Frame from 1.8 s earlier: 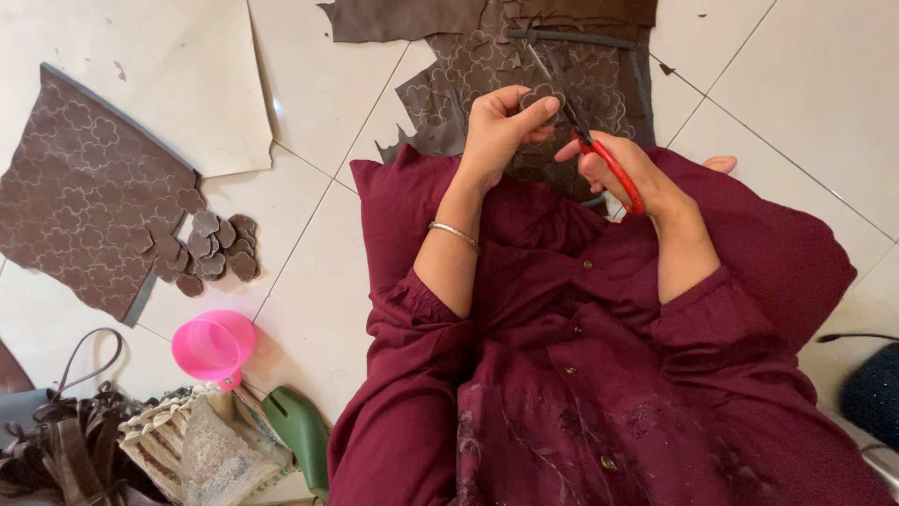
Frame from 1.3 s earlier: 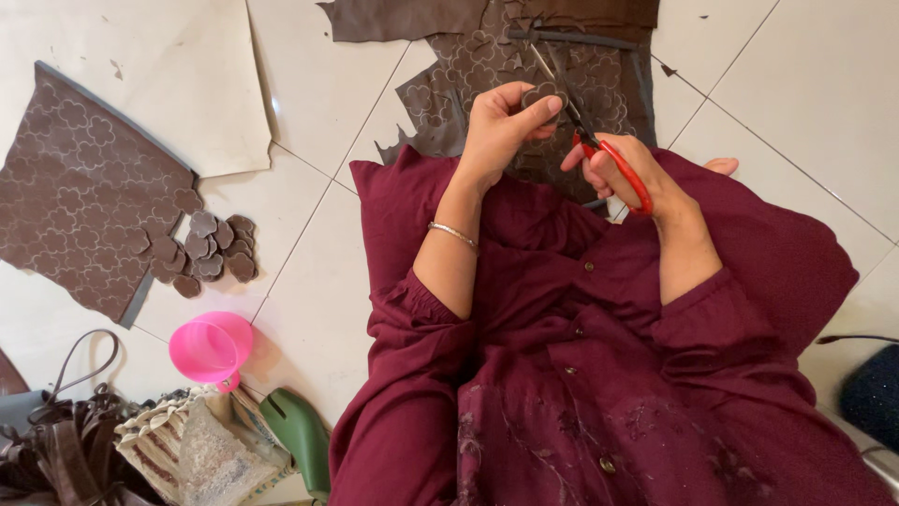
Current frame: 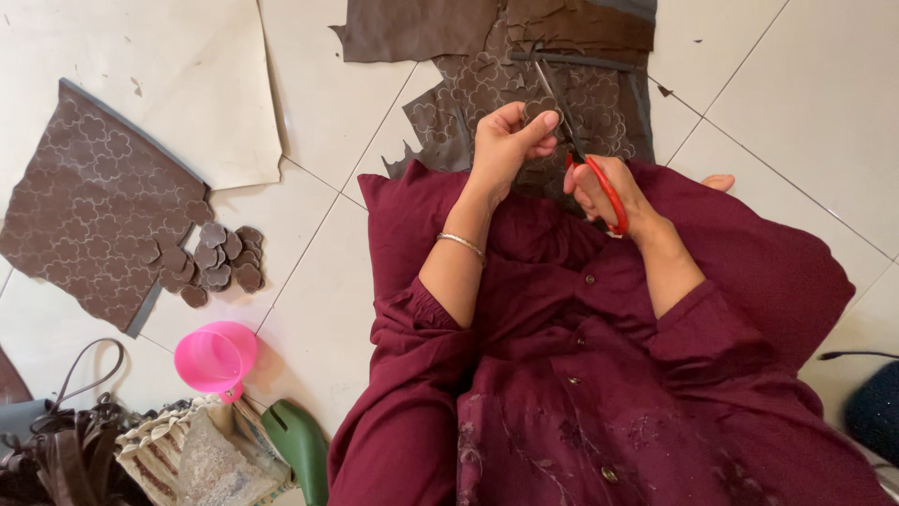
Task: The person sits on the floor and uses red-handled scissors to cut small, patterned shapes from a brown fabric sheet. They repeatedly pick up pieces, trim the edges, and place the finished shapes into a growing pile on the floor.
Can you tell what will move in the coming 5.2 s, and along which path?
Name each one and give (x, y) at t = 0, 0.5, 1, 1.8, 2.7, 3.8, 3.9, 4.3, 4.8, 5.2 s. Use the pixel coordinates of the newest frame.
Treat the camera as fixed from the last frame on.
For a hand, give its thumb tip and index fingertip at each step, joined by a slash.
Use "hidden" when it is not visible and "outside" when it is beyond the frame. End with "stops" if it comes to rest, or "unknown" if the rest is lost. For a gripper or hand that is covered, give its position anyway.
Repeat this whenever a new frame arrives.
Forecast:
red-handled scissors: (576, 152) (578, 150) (596, 138) (588, 137) (570, 148) (573, 150) (574, 150) (573, 148) stops
small brown flower-shaped cutout: (544, 121) (541, 116) (560, 138) (543, 111) stops
left hand: (552, 116)/(547, 121) (550, 113)/(545, 119) (567, 139)/(564, 132) (541, 117)/(535, 103) (547, 118)/(541, 100) (551, 116)/(546, 97) stops
right hand: (583, 167)/(574, 192) (582, 162)/(577, 192) (570, 158)/(574, 155) (580, 147)/(565, 158) (563, 160)/(551, 171) (570, 159)/(553, 177) (572, 158)/(555, 179) (574, 157)/(561, 182) (577, 158)/(567, 186) (582, 156)/(576, 186)

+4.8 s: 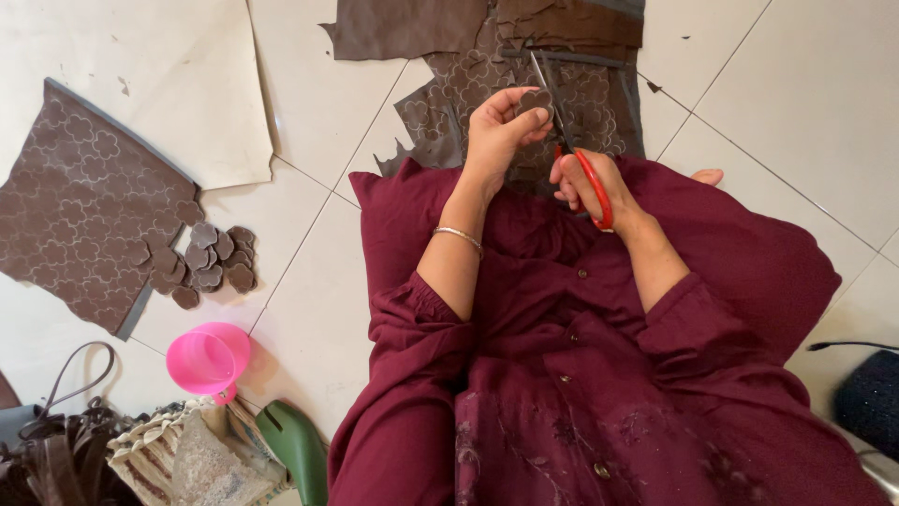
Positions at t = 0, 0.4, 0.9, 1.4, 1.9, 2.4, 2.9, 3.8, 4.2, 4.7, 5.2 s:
red-handled scissors: (567, 145) (571, 143) (577, 145) (592, 143) (579, 147) (577, 146) (577, 149) (743, 106) (728, 107) (709, 108) (680, 107)
brown flower-patterned fabric sheet: (566, 108) (566, 108) (566, 108) (566, 108) (566, 108) (566, 108) (566, 108) (566, 108) (566, 108) (565, 121) (707, 70)
left hand: (541, 113)/(539, 93) (539, 111)/(538, 95) (531, 111)/(534, 101) (524, 107)/(525, 99) (529, 106)/(530, 104) (533, 108)/(531, 104) (528, 108)/(527, 106) (197, 198)/(162, 202) (397, 100)/(364, 56) (508, 111)/(514, 108) (561, 48)/(554, 30)
right hand: (568, 154)/(559, 183) (573, 153)/(568, 183) (580, 157)/(581, 188) (592, 150)/(595, 182) (568, 164)/(569, 178) (570, 159)/(573, 184) (571, 155)/(578, 189) (795, 104)/(689, 130) (760, 97)/(678, 128) (699, 104)/(656, 125) (649, 113)/(636, 114)

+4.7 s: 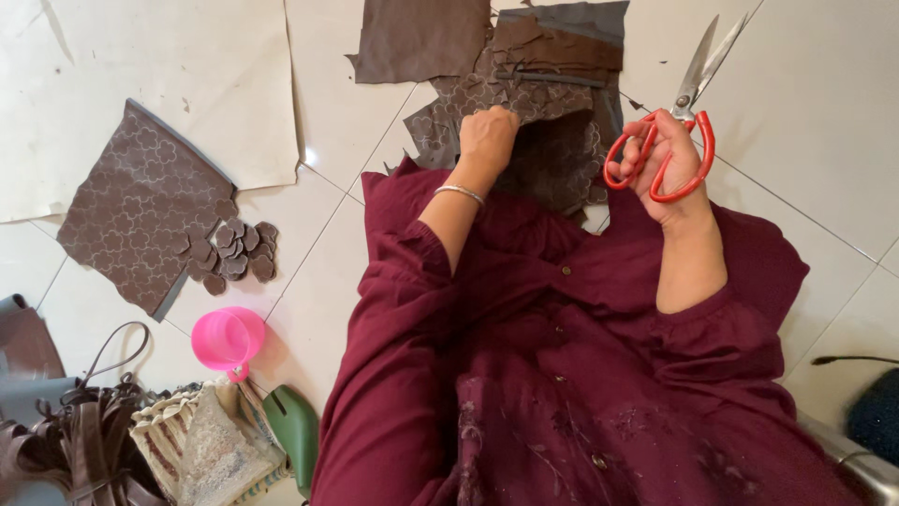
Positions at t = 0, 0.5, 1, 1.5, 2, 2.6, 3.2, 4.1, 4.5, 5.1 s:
red-handled scissors: (677, 115) (654, 117) (690, 113) (709, 110) (699, 121) (701, 100) (568, 170) (551, 175) stops
brown flower-patterned fabric sheet: (541, 124) (573, 32) (579, 91) (616, 151) (582, 164) (567, 140) (455, 75) (480, 90) stops
left hand: (504, 127)/(510, 124) (521, 54)/(516, 40) (492, 61)/(480, 47) (529, 101)/(512, 114) (514, 116)/(507, 119) (498, 155)/(506, 150) (490, 118)/(479, 101) (505, 138)/(501, 111) stops
right hand: (667, 112)/(632, 133) (624, 122)/(616, 126) (641, 127)/(656, 129) (656, 136)/(637, 111) (664, 170)/(634, 149) (685, 104)/(644, 107) (557, 191)/(557, 190) (548, 191)/(549, 203) (561, 186)/(565, 209) (557, 185)/(575, 207)

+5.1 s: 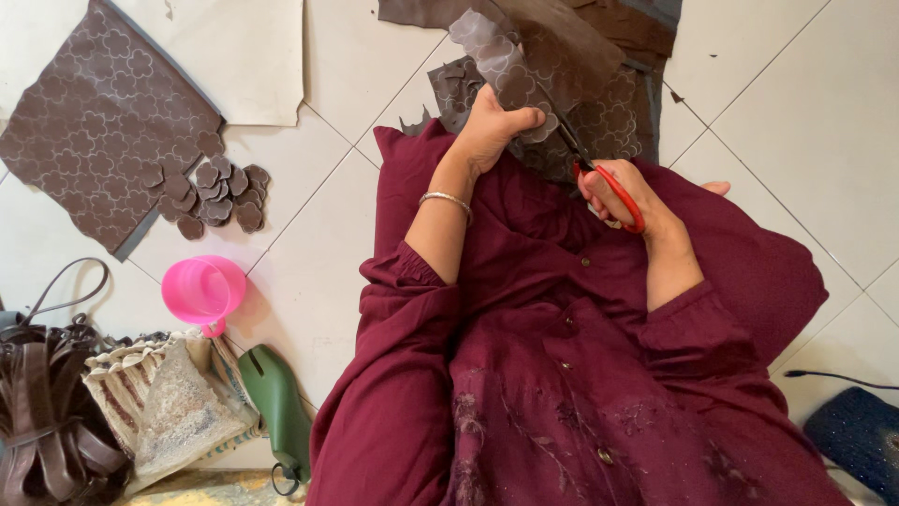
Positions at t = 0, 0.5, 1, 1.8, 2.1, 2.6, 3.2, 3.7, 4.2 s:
brown flower-patterned fabric sheet: (544, 59) (543, 61) (549, 57) (556, 60) (556, 59) (559, 60) (569, 61) (565, 69) (569, 74)

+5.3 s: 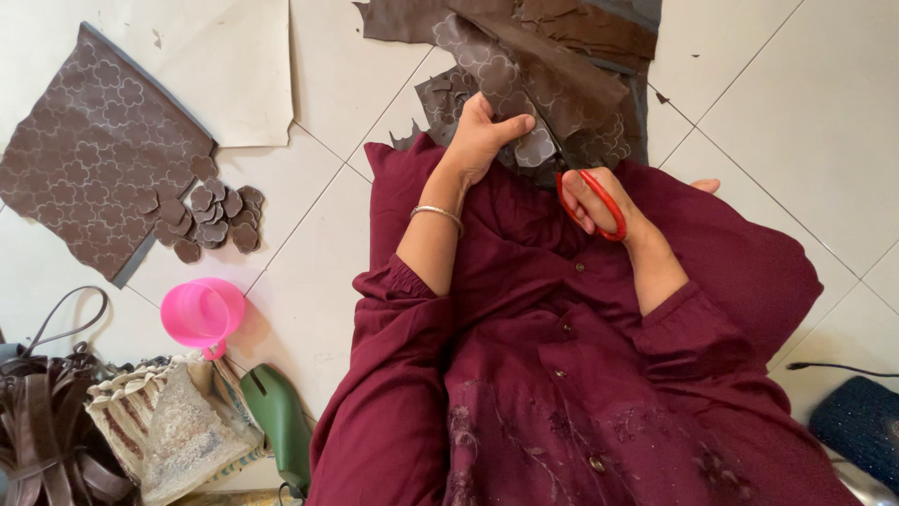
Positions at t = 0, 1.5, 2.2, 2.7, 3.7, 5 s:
red-handled scissors: (565, 166) (563, 162) (683, 162) (778, 223) outside (629, 275)
brown flower-patterned fabric sheet: (548, 82) (565, 108) (536, 112) stops
brown flower-patterned fabric strip: hidden (515, 83) (551, 221) (606, 179) (714, 209) (624, 182)
left hand: (531, 122)/(527, 95) (530, 141)/(538, 80) (496, 261)/(559, 241) (541, 239)/(576, 179) (570, 218)/(565, 198) (606, 215)/(600, 178)
right hand: (571, 172)/(578, 210) (558, 167)/(555, 199) (632, 181)/(628, 167) (697, 206)/(680, 211) (844, 224)/(838, 229) (621, 311)/(581, 271)

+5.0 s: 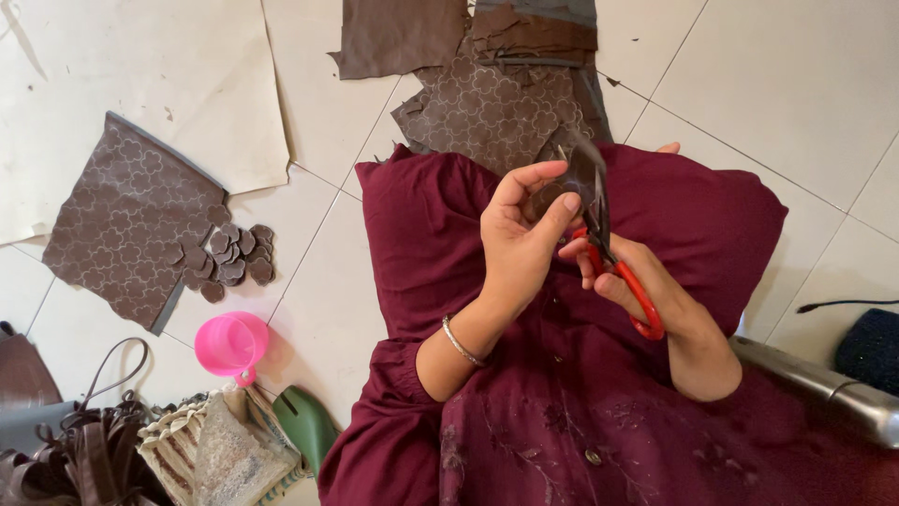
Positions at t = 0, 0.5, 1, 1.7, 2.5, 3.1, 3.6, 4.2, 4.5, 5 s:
red-handled scissors: (605, 250) (610, 251) (614, 256) (625, 257) (631, 253) (627, 246) (611, 242) (614, 244) (612, 245) (621, 236)
brown flower-patterned fabric strip: (580, 166) (594, 163) (594, 162) (603, 171) (603, 175) (591, 170) (601, 160) (601, 163) stops
left hand: (569, 197)/(560, 166) (579, 210)/(564, 172) (582, 214)/(566, 177) (586, 220)/(573, 184) (583, 219)/(568, 189) (576, 206)/(557, 175) (582, 201)/(577, 199) stops
right hand: (600, 282)/(565, 255) (625, 285)/(569, 257) (637, 289)/(585, 274) (648, 292)/(616, 282) (650, 283)/(632, 283) (637, 277)/(629, 276) (598, 280)/(590, 258) (618, 280)/(596, 269) (614, 279)/(595, 267) (629, 281)/(613, 265)

